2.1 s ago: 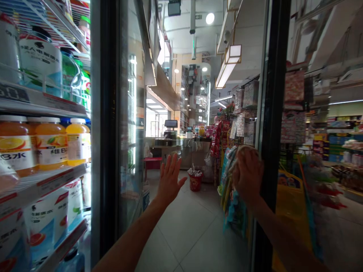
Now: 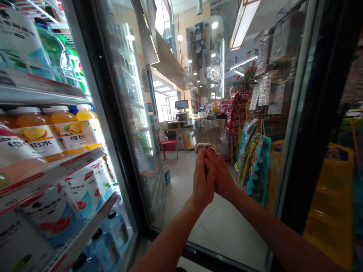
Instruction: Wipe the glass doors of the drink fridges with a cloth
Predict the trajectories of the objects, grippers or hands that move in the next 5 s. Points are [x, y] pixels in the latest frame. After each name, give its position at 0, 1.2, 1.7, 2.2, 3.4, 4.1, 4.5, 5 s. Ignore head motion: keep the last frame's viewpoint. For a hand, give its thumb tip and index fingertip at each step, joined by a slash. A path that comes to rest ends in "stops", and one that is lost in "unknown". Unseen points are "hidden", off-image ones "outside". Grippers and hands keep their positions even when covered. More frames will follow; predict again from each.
beige cleaning cloth: [205, 149] [180, 127] [155, 147] [175, 148] [159, 131] [177, 108] [161, 98] [155, 99]
left hand: [210, 170]/[203, 152] [194, 144]/[191, 130] [173, 148]/[164, 135] [186, 161]/[182, 149] [177, 138]/[170, 125] [181, 116]/[180, 102] [175, 107]/[172, 93] [171, 105]/[165, 91]
right hand: [208, 170]/[201, 158] [243, 152]/[234, 137] [243, 153]/[237, 137] [245, 153]/[238, 137] [243, 152]/[237, 135] [228, 121]/[222, 101] stops

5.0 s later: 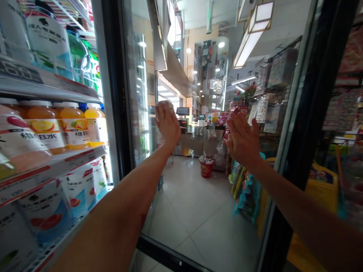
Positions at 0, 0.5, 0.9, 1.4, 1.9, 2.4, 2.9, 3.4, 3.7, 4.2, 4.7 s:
beige cleaning cloth: [164, 108] [183, 113] [172, 113] [183, 112] [181, 105] [217, 116] [228, 149] [199, 152] [171, 149] [197, 165] [203, 172]
left hand: [179, 115]/[175, 102] [184, 120]/[182, 107] [175, 122]/[171, 110] [177, 117]/[175, 105] [199, 117]/[197, 103] [220, 127]/[222, 111] [219, 156]/[228, 145] [193, 160]/[197, 150] [176, 160]/[175, 149] [192, 172]/[195, 161] [197, 182]/[200, 171]
right hand: [230, 137]/[225, 119] [230, 138]/[226, 119] [230, 132]/[225, 114] [237, 129]/[232, 113] [247, 126]/[247, 107] [256, 127]/[256, 108] [258, 127]/[258, 108] [224, 143]/[221, 126] [223, 145]/[220, 129] [214, 169]/[210, 153] [225, 180]/[221, 163]

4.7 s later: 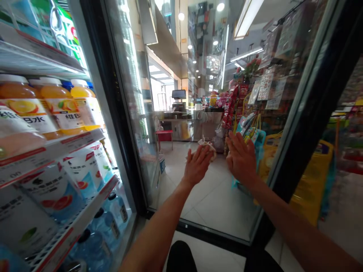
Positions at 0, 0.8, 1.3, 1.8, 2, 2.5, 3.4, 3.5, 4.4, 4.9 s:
beige cleaning cloth: [206, 148] [194, 139] [176, 131] [144, 129] [170, 130] [168, 123] [213, 114] [255, 100] [204, 146] [226, 131]
left hand: [200, 159]/[203, 147] [191, 146]/[193, 135] [181, 141]/[179, 130] [160, 133]/[153, 122] [170, 136]/[167, 125] [172, 133]/[170, 121] [174, 143]/[168, 129] [179, 143]/[167, 128] [186, 148]/[172, 132] unknown
right hand: [229, 153]/[226, 137] [219, 155]/[214, 140] [220, 156]/[214, 140] [214, 156]/[208, 142] [209, 154]/[201, 139] [210, 151]/[202, 137] [210, 126]/[206, 116] [234, 129]/[230, 117] [216, 147]/[206, 139] [230, 146]/[223, 138]

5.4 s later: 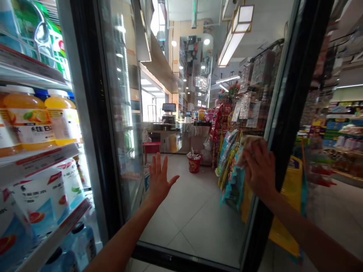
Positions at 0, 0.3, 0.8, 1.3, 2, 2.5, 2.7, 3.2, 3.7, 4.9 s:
beige cleaning cloth: [251, 148] [219, 157] [193, 145] [183, 151] [172, 154] [161, 133] [146, 152] [133, 159] [173, 98] [214, 91]
right hand: [240, 173]/[234, 162] [219, 175]/[211, 166] [196, 164]/[188, 154] [184, 164]/[176, 155] [180, 158]/[170, 150] [165, 152]/[155, 143] [155, 156]/[145, 148] [138, 161]/[130, 156] [170, 126]/[162, 116] [215, 111]/[208, 99]

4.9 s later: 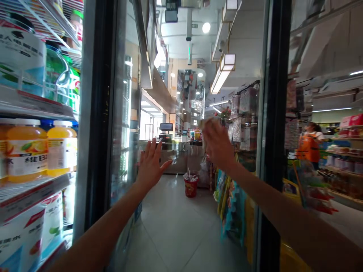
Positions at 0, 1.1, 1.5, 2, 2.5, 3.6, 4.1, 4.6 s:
beige cleaning cloth: [209, 125] [165, 121] [152, 136] [202, 129] [237, 130] [266, 96] hidden hidden
black-framed glass fridge door: [188, 130] [188, 130] [188, 130] [188, 130] [188, 130] [201, 90] [189, 43] hidden
left hand: [171, 160]/[162, 142] [143, 151]/[139, 140] [132, 149]/[127, 139] [173, 151]/[168, 135] unknown
right hand: [210, 142]/[204, 131] [173, 134]/[164, 124] [161, 145]/[151, 137] [211, 136]/[203, 127] [238, 150]/[231, 137] [264, 105]/[273, 90] unknown

